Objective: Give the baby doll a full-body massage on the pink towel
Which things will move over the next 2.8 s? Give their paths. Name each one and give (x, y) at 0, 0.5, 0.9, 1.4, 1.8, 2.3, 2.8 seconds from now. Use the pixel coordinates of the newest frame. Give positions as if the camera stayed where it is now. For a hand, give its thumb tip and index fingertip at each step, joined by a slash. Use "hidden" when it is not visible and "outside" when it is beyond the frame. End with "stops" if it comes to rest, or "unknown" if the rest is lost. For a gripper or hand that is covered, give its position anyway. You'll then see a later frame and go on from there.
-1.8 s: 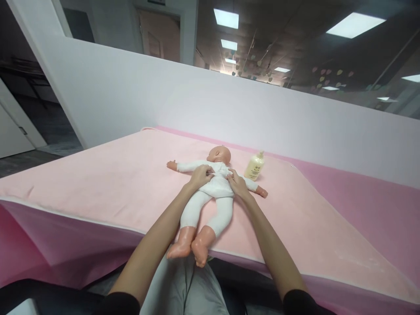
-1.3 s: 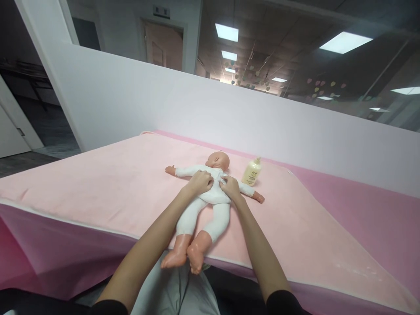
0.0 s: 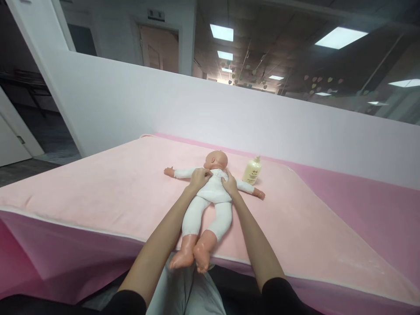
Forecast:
left hand: (210, 175)/(213, 175) (205, 173)/(205, 173) (196, 172)/(200, 173) stops

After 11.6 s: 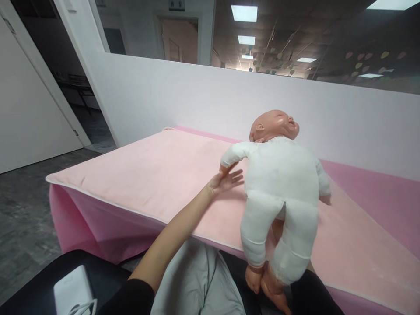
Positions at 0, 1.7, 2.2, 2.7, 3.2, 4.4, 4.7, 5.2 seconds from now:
left hand: (226, 167)/(235, 164) (213, 161)/(207, 156) unknown

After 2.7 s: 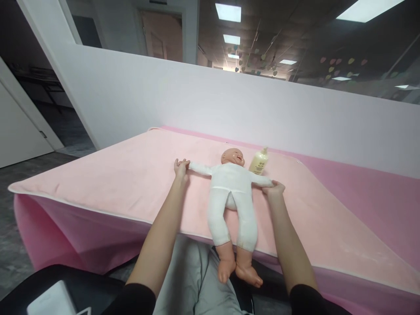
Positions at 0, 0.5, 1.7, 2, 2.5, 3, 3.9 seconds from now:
left hand: (190, 162)/(182, 157) (189, 165)/(192, 156) (217, 172)/(222, 170) stops
right hand: (271, 180)/(273, 180) (287, 182)/(292, 180) (245, 175)/(242, 174) stops

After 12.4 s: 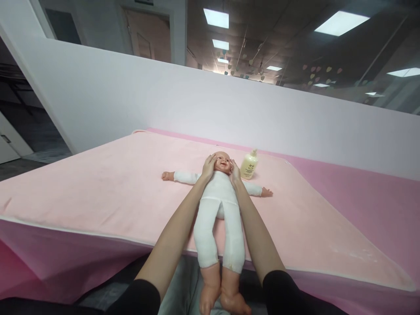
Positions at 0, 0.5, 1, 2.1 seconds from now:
right hand: (231, 159)/(228, 159) (230, 158)/(227, 158) (222, 170)/(230, 156) (223, 167)/(229, 157)

